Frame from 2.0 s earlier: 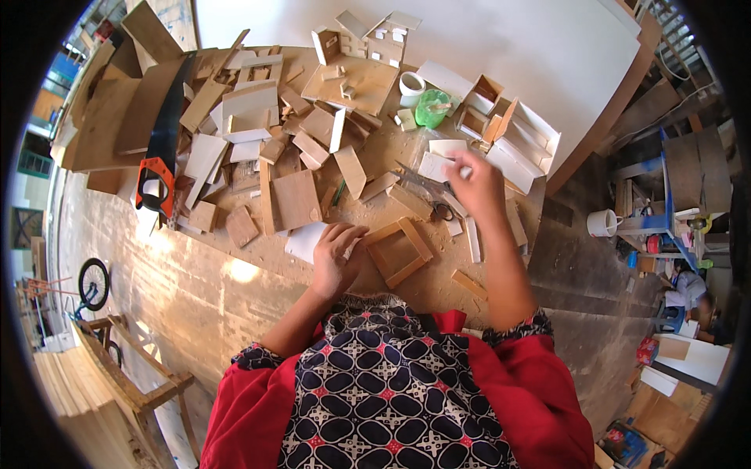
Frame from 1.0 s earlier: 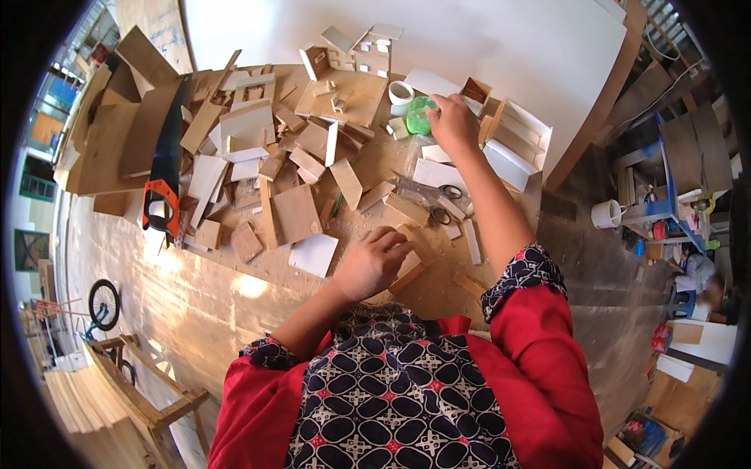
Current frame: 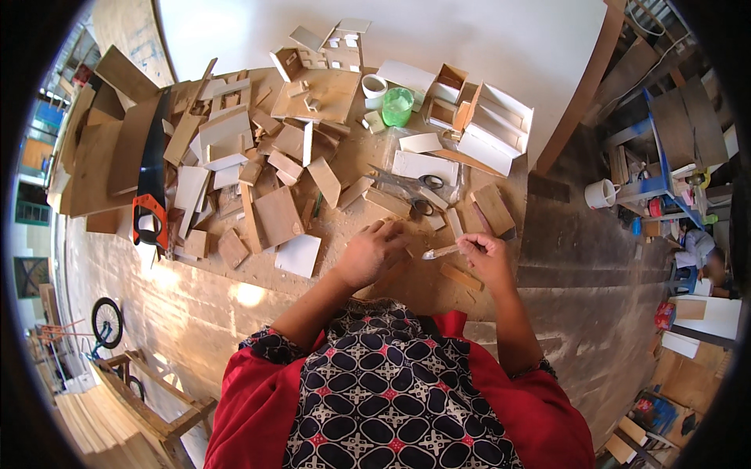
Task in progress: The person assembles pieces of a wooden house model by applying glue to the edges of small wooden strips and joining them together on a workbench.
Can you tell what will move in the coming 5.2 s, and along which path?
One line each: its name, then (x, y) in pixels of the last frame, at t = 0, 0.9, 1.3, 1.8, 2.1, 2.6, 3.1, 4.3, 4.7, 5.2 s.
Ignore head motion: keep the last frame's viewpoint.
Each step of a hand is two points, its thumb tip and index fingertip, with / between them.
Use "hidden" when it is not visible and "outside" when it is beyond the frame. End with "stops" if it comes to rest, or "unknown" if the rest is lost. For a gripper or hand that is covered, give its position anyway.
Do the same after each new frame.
wooden glue applicator stick: (445, 250) (428, 258) (432, 265) (441, 233) (440, 141) (404, 102) stops
small brown wooden strip: hidden (379, 243) (381, 246) (380, 249) (374, 254) (370, 243) (390, 221) stops
left hand: (399, 256)/(405, 243) (371, 242)/(378, 233) (372, 243)/(376, 233) (370, 246)/(374, 238) (365, 251)/(366, 245) (359, 244)/(358, 227) (378, 221)/(373, 189) (351, 252)/(351, 243) (358, 254)/(357, 242) (400, 273)/(388, 269)
right hand: (460, 241)/(458, 240) (439, 264)/(440, 259) (443, 273)/(444, 270) (454, 242)/(456, 241) (449, 148)/(452, 146) (381, 146)/(381, 137) (407, 234)/(410, 221) stops

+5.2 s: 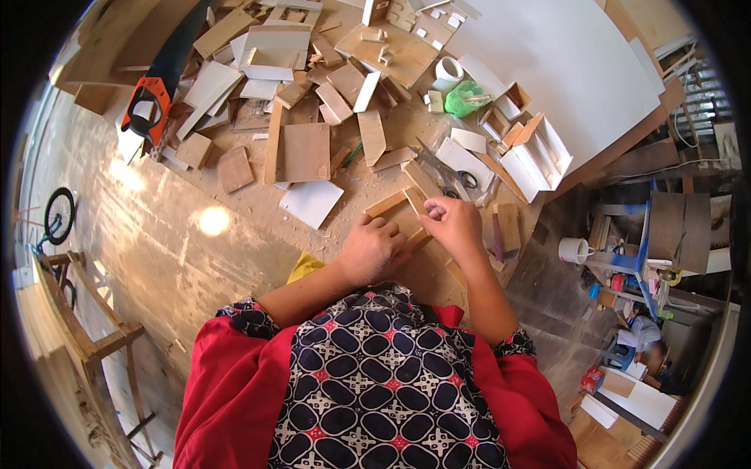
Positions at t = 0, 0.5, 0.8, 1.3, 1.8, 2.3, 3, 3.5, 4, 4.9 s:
white-faced wooden strip: hidden hidden hidden hidden hidden hidden (470, 230) (436, 247) (398, 240) (383, 226)
left hand: (405, 254)/(394, 247) (404, 254)/(395, 247) (403, 256)/(395, 246) (365, 218)/(366, 210) (366, 217)/(366, 210) (365, 216)/(366, 210) (353, 212)/(366, 210) (403, 240)/(407, 226) (384, 225)/(380, 222) (344, 203)/(345, 196)
right hand: (420, 219)/(428, 206) (420, 217)/(426, 205) (419, 217)/(427, 203) (431, 224)/(434, 221) (431, 224)/(434, 222) (432, 224)/(432, 221) (460, 247)/(469, 244) (441, 265)/(445, 253) (408, 257)/(410, 240) (387, 242)/(396, 236)

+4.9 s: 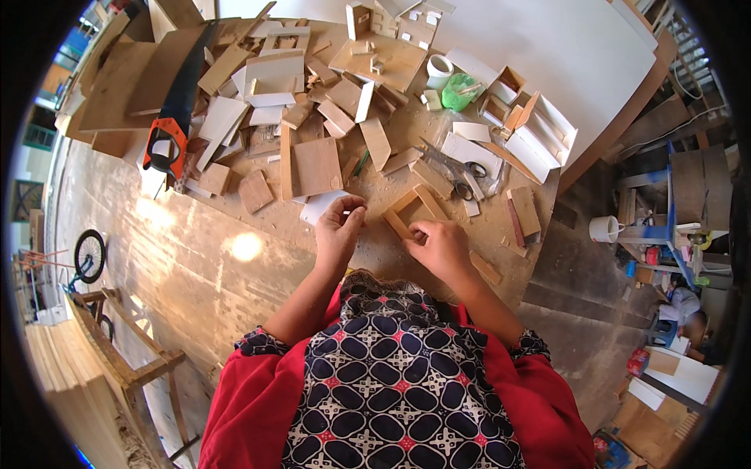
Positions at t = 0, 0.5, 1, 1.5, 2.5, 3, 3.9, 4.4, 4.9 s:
wooden glue applicator stick: (468, 90) (468, 90) (468, 90) (471, 89) (475, 83) (458, 131) (474, 174) (460, 212) (466, 180)
white-faced wooden strip: (399, 226) (401, 230) (401, 229) (399, 230) (377, 197) (394, 197) (409, 185) (401, 180) (420, 214)
left hand: (360, 210)/(361, 203) (384, 232)/(392, 218) (397, 244)/(407, 236) (394, 245)/(410, 236) (363, 191)/(379, 180) (379, 185)/(398, 179) (393, 176)/(406, 165) (382, 171)/(395, 156) (405, 203)/(427, 193)
right hand: (407, 241)/(415, 234) (462, 188)/(465, 189) (484, 114)/(496, 101) (471, 87)/(478, 80) (478, 83)/(479, 84) (486, 132)/(479, 128) (488, 190)/(490, 177) (475, 213)/(477, 207) (479, 192)/(484, 187)

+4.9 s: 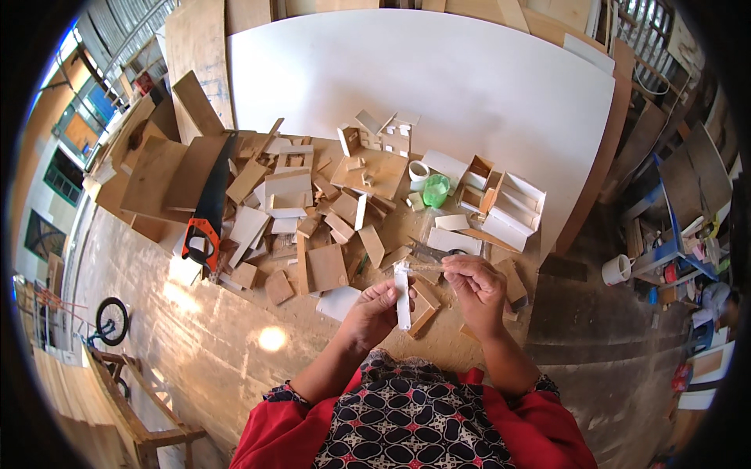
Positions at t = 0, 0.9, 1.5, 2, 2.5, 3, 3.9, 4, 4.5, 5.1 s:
wooden glue applicator stick: (425, 266) (427, 302) (435, 300) (434, 294) (431, 279) (443, 272) (466, 274) stops
white-faced wooden strip: (402, 297) (390, 287) (387, 282) (394, 286) (406, 293) (406, 294) (400, 317) stops
left hand: (391, 289)/(409, 280) (377, 280)/(389, 270) (373, 276)/(384, 265) (383, 282)/(390, 270) (402, 298)/(405, 281) (404, 297)/(407, 282) (396, 325)/(407, 318) (396, 325)/(408, 318) (387, 321)/(400, 309) (377, 309)/(391, 296)
right hand: (447, 273)/(449, 268) (447, 300)/(445, 292) (456, 301)/(454, 292) (457, 289)/(450, 285) (454, 280)/(451, 273) (465, 272)/(460, 268) (483, 279)/(479, 275) (485, 279)/(481, 275) stops

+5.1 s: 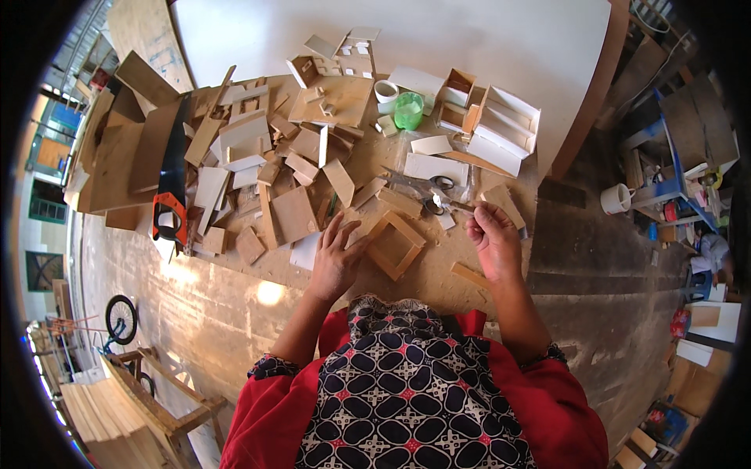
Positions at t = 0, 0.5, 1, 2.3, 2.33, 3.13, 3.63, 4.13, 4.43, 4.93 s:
wooden glue applicator stick: (458, 205) (454, 167) (421, 105) (414, 109) (414, 109) (414, 109) (421, 108) (405, 127) (383, 194) (396, 199)
tan wooden strip with pale face: (471, 276) (471, 276) (471, 276) (456, 266) (455, 264) (366, 237) (347, 237) (342, 233) (354, 234) (350, 234)
left hand: (356, 253)/(370, 237) (360, 259)/(370, 234) (367, 279)/(379, 247) (429, 245)/(434, 246) (427, 246)/(432, 245) (366, 253)/(360, 238) (353, 257)/(347, 242) (349, 246)/(362, 237) (354, 244)/(376, 238) (349, 245)/(369, 233)
right hand: (480, 211)/(476, 205) (474, 175)/(470, 172) (421, 106)/(426, 97) (460, 270)/(456, 270) (460, 270)/(455, 269) (420, 134)/(428, 112) (421, 107)/(427, 102) (428, 122)/(426, 118) (409, 185)/(403, 179) (426, 190)/(419, 183)

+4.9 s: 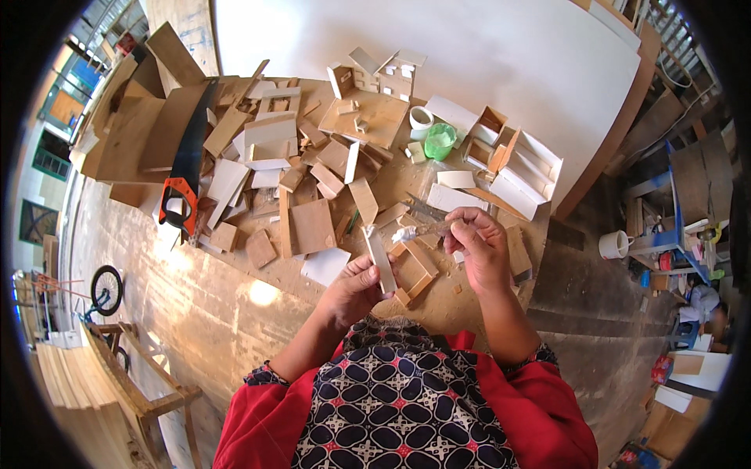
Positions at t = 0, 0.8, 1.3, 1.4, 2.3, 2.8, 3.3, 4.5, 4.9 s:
wooden glue applicator stick: (425, 231) (471, 242) (486, 244) (486, 245) (486, 240) (459, 140) (451, 140) stops
tan wooden strip with pale face: (380, 260) (389, 247) (397, 252) stops
left hand: (372, 268)/(390, 258) (391, 267)/(384, 252) (393, 271)/(391, 254) (393, 271)/(391, 253) (378, 266)/(378, 256) (360, 268)/(368, 252) (370, 283)/(368, 271) (376, 275)/(372, 263) (384, 272)/(375, 259)
right hand: (454, 226)/(449, 218) (496, 246)/(493, 236) (511, 250)/(510, 240) (511, 250)/(510, 242) (511, 245)/(509, 237) (466, 149)/(472, 142) (404, 276)/(412, 266) (412, 261)/(402, 246) (412, 251)/(401, 239)

